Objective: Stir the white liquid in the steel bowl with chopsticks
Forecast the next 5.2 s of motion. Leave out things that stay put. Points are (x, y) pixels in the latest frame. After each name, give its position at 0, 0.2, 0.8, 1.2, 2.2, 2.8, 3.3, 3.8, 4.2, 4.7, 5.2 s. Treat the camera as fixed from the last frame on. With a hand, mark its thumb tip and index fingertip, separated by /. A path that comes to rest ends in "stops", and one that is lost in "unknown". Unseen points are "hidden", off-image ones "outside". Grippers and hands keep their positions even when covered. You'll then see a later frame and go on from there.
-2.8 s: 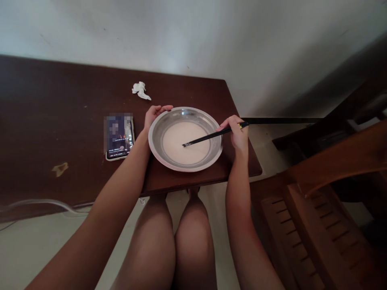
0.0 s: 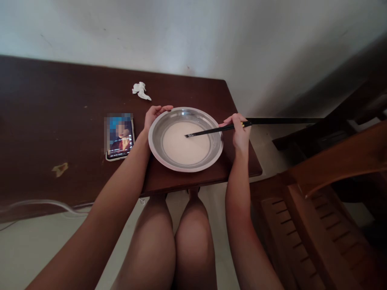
pair of black chopsticks: (219, 130) (211, 133) (217, 129) (219, 129) (214, 134) (217, 129) (221, 132) (216, 134) (218, 133) (212, 134) (212, 131)
right hand: (235, 114)/(225, 123) (225, 118)/(218, 128) (233, 115)/(223, 124) (235, 114)/(226, 123) (228, 117)/(220, 127) (233, 116)/(224, 123) (238, 114)/(228, 123) (232, 116)/(223, 126) (234, 116)/(224, 126) (227, 118)/(220, 127) (226, 118)/(218, 127)

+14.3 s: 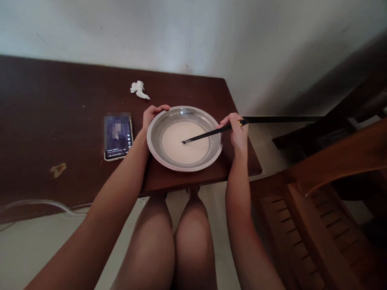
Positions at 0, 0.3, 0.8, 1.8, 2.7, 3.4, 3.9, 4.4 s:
right hand: (232, 113)/(222, 123) (236, 111)/(226, 122) (234, 113)/(224, 124) (226, 115)/(218, 124) (228, 114)/(219, 125) (228, 116)/(220, 126) (225, 117)/(217, 127) (232, 114)/(224, 121)

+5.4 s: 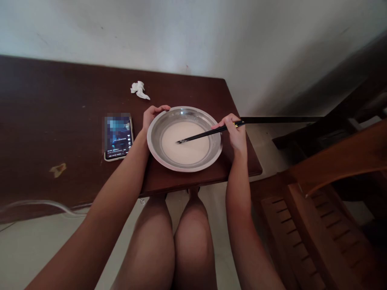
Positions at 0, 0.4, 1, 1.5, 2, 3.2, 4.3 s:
pair of black chopsticks: (212, 132) (212, 132) (218, 129) (217, 133) (211, 133) (212, 133) (219, 129)
right hand: (227, 117)/(223, 126) (228, 116)/(223, 127) (235, 113)/(227, 124) (233, 114)/(225, 123) (226, 117)/(219, 127) (226, 117)/(219, 128) (237, 112)/(226, 122)

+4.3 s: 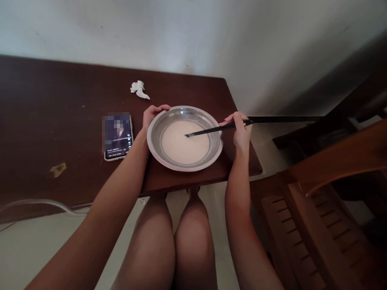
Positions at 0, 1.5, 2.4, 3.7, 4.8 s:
pair of black chopsticks: (220, 128) (210, 132) (213, 128) (218, 127) (216, 126)
right hand: (237, 112)/(226, 121) (225, 117)/(218, 126) (228, 115)/(220, 122) (235, 112)/(225, 121) (233, 112)/(224, 123)

